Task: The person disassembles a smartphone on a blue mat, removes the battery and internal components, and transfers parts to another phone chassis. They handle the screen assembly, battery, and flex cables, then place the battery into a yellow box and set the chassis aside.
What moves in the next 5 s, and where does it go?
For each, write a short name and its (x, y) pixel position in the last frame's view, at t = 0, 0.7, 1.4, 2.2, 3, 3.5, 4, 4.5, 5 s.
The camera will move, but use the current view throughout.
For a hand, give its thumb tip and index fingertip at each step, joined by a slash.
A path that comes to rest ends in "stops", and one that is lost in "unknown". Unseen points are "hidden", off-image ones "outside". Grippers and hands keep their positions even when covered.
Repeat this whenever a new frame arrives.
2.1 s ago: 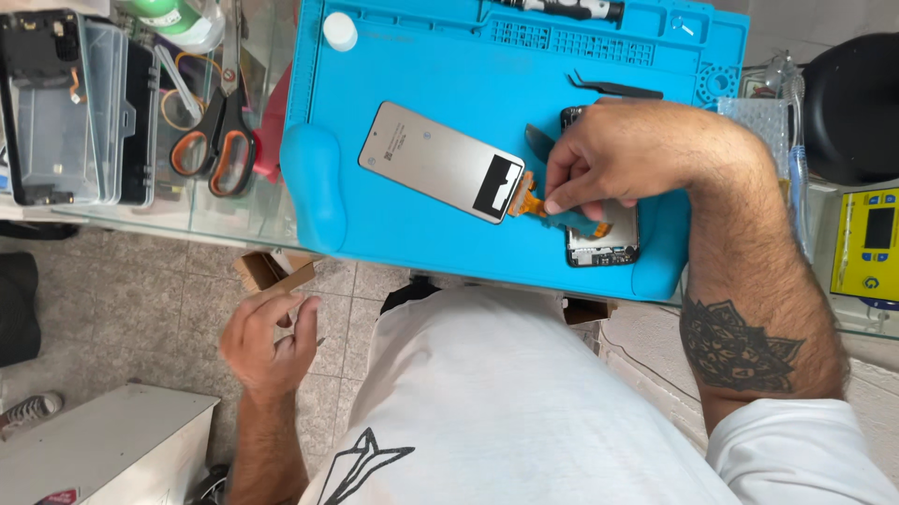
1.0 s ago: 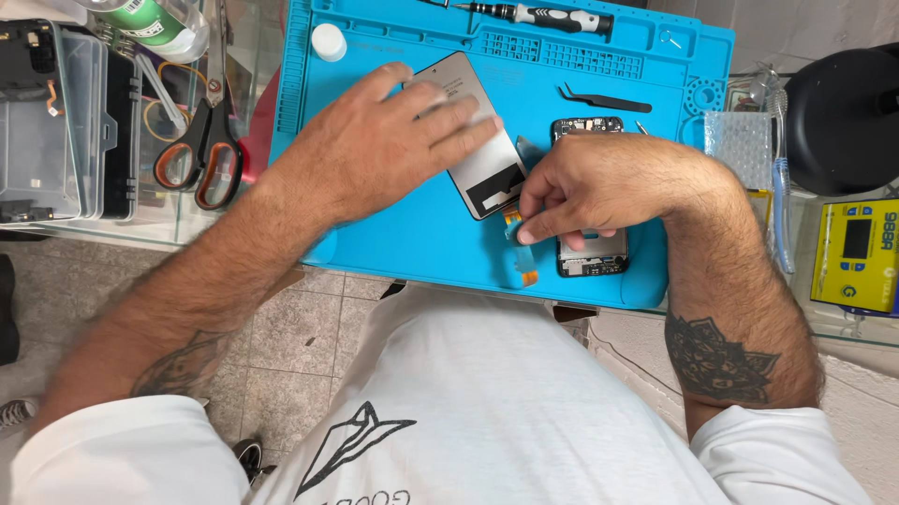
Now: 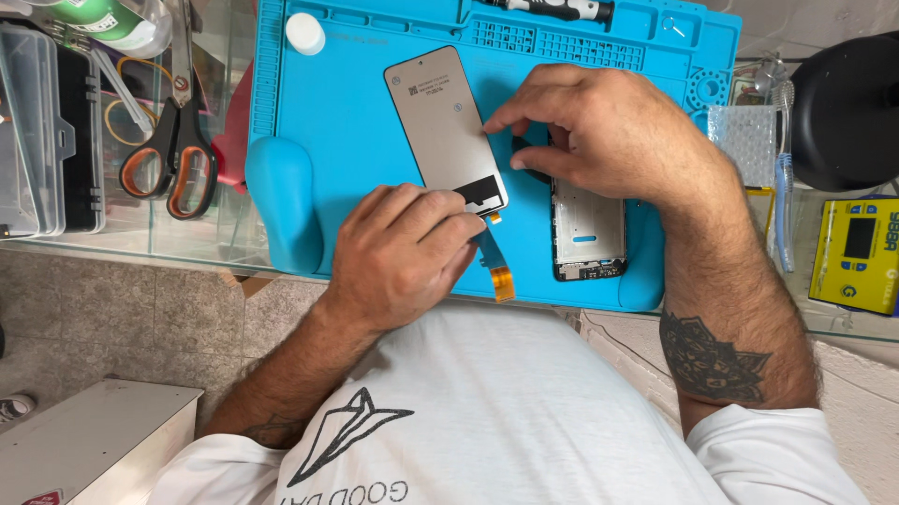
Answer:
phone screen assembly with flex cable: (447, 132) (421, 139) (429, 155) (429, 149) stops
left hand: (467, 214)/(476, 227) (455, 209)/(432, 203) (465, 213)/(415, 122) (463, 233)/(412, 115) (478, 230)/(413, 115) (484, 220)/(409, 109) (469, 219)/(408, 114) stops
right hand: (523, 171)/(492, 138) (443, 195)/(445, 185) (443, 152)/(445, 136) (439, 143)/(453, 130) (435, 142)/(444, 134) stops

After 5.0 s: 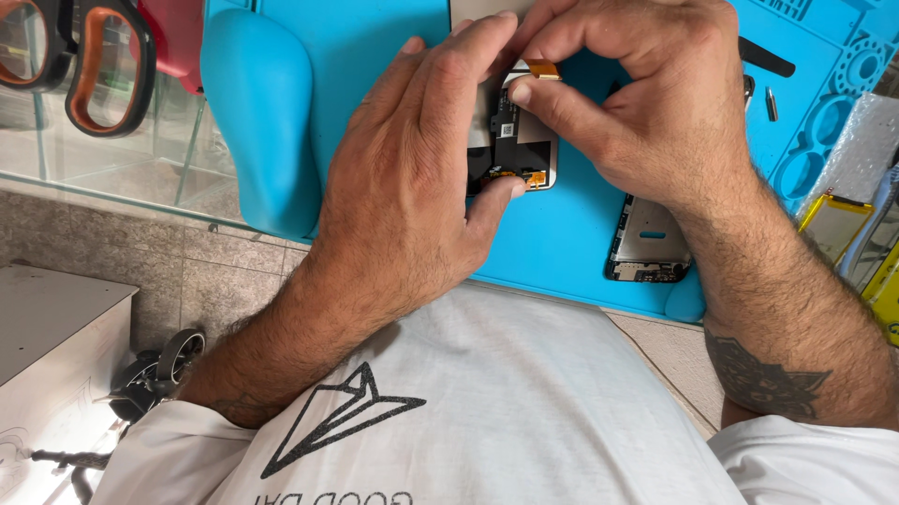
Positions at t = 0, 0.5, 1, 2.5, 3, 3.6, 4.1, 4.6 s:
left hand: (527, 191)/(503, 29) (530, 192)/(502, 14) (521, 185)/(499, 20) (514, 215)/(500, 179) (515, 224)/(502, 172) (511, 222)/(503, 173) (522, 228)/(528, 182) (516, 217)/(521, 180)
right hand: (508, 70)/(529, 66) (527, 67)/(544, 37) (583, 198)/(535, 192) (556, 198)/(527, 181) (544, 197)/(526, 185) (581, 190)/(555, 184) (551, 166)/(542, 157) (554, 164)/(538, 167)

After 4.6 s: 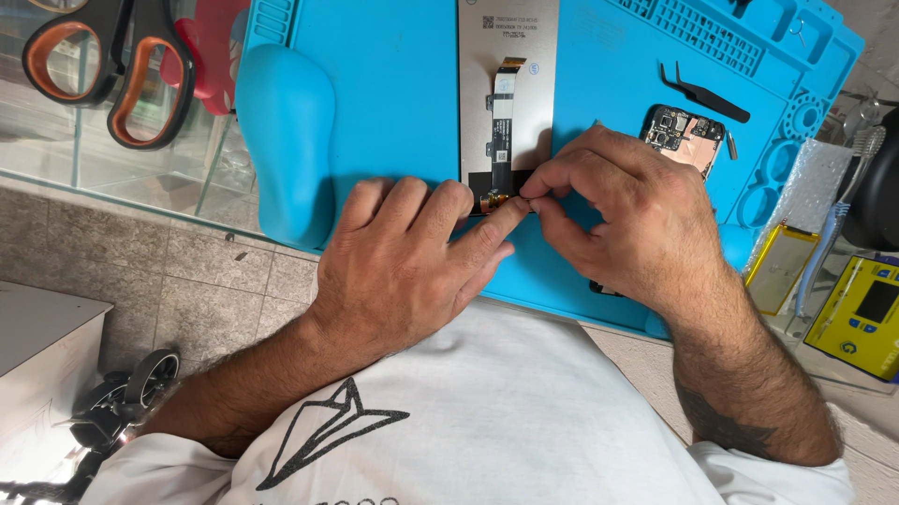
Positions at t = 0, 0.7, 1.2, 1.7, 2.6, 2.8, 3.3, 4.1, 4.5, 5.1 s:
left hand: (511, 233)/(517, 199) (511, 243)/(515, 198) (503, 236)/(494, 193) (500, 235)/(489, 179) (489, 192)/(475, 158) (494, 187)/(475, 158) (503, 205)/(476, 153) (475, 177)/(473, 157) stops
right hand: (545, 187)/(531, 188) (561, 205)/(543, 203) (558, 210)/(532, 205) (563, 218)/(540, 216) (551, 215)/(527, 211) (554, 209)/(524, 208) (578, 204)/(550, 204) (557, 205)/(503, 209) (565, 197)/(518, 210) (556, 206)/(505, 211)

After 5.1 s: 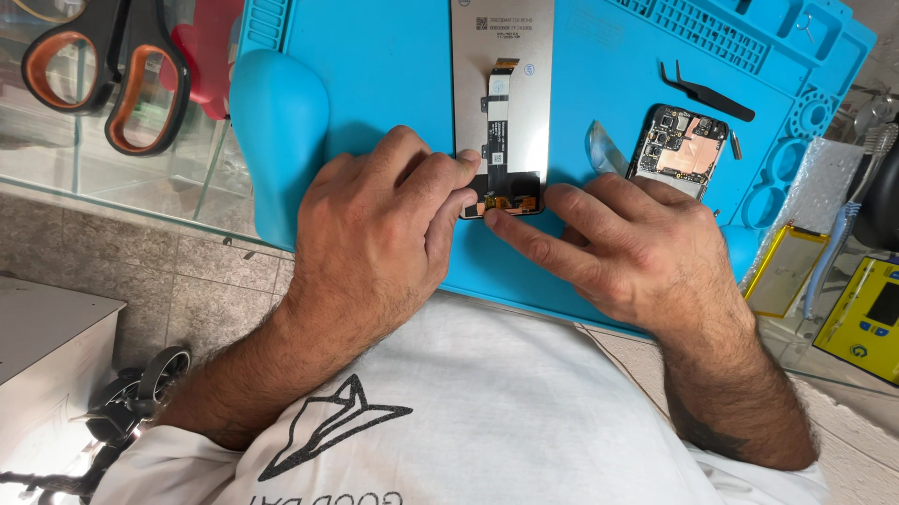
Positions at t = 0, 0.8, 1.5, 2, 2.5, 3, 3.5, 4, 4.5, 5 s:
black and silver phone chassis: (670, 181) (670, 181) (670, 181) (670, 181) (670, 181) (670, 181) (670, 181) (670, 181) (670, 181) (651, 205)
left hand: (472, 184)/(468, 162) (472, 184)/(469, 162) (474, 184)/(473, 161) (474, 188)/(467, 165) (479, 197)/(471, 196) (483, 175)/(474, 153) (511, 72)/(518, 1) (506, 25)/outside (602, 90)/(593, 73) (627, 195)/(614, 203)
right hand: (554, 210)/(502, 216) (558, 207)/(504, 213) (583, 209)/(537, 204) (606, 201)/(577, 206) (817, 303)/(766, 324) (727, 323)/(690, 320) (735, 325)/(697, 321) (739, 317)/(710, 299) (725, 277)/(728, 274) (678, 246)/(692, 260)

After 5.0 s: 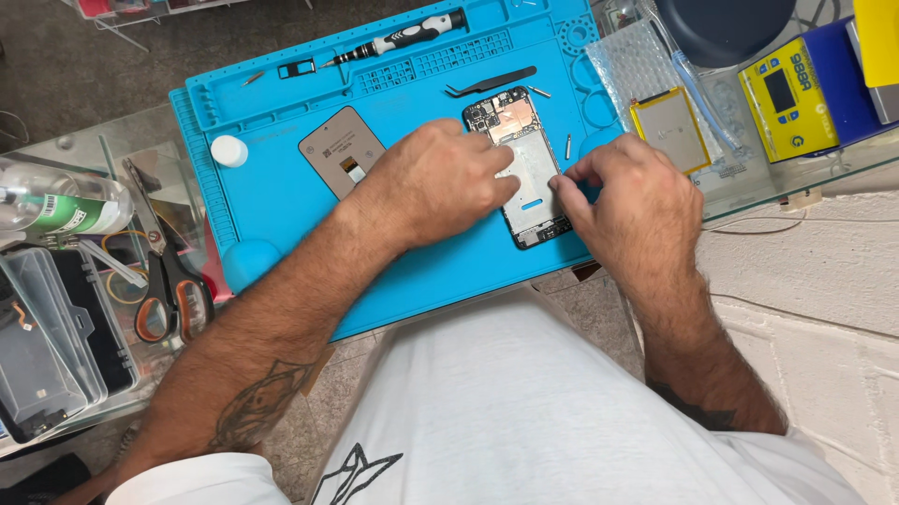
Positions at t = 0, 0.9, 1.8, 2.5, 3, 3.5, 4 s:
phone screen assembly with flex cable: (354, 166) (354, 166) (354, 166) (354, 166) (354, 166) (354, 166) (368, 187)
black and silver phone chassis: (523, 168) (536, 175) (375, 302) (367, 312) (370, 309) (374, 315) (383, 299)
black curved tweezers: (493, 81) (493, 81) (487, 88) (284, 90) (273, 100) stops
left hand: (490, 176)/(486, 187) (504, 205)/(476, 156) (374, 351)/(334, 262) (369, 354)/(327, 273) (376, 355)/(333, 271) (378, 359)/(338, 274) (389, 345)/(364, 254)
right hand: (562, 179)/(581, 181) (576, 174)/(581, 180) (491, 94)/(483, 60) (289, 92)/(291, 70) (349, 115)/(348, 100) (372, 115)/(362, 95) (356, 107)/(355, 108)

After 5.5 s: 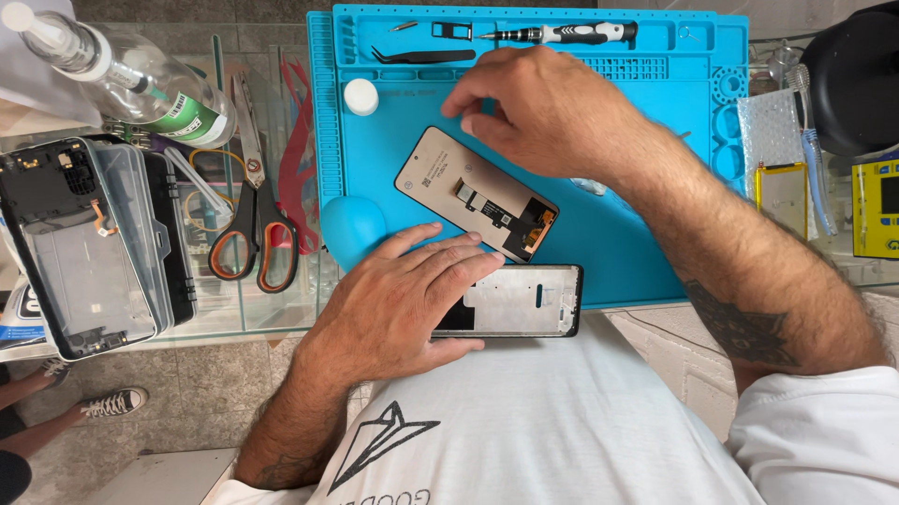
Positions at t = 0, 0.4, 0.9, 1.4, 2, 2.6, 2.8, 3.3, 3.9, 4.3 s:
phone screen assembly with flex cable: (476, 194) (476, 194) (476, 194) (476, 194) (474, 193) (495, 170) stops
left hand: (485, 348)/(498, 258) (471, 352)/(483, 266) (461, 342)/(479, 257) (426, 229)/(418, 183) (439, 202)/(473, 129) (465, 191)/(484, 124) (465, 183)/(484, 123) (480, 185)/(497, 119) (474, 198)/(497, 107) (474, 199)/(494, 102)
right hand: (466, 123)/(454, 117) (549, 213)/(535, 179) (578, 293)/(570, 244) (579, 259)/(580, 231) (576, 221)/(580, 186) (561, 243)/(577, 152) (561, 235)/(572, 147) (564, 223)/(581, 163) (574, 196)/(580, 172) (668, 181)/(679, 167)

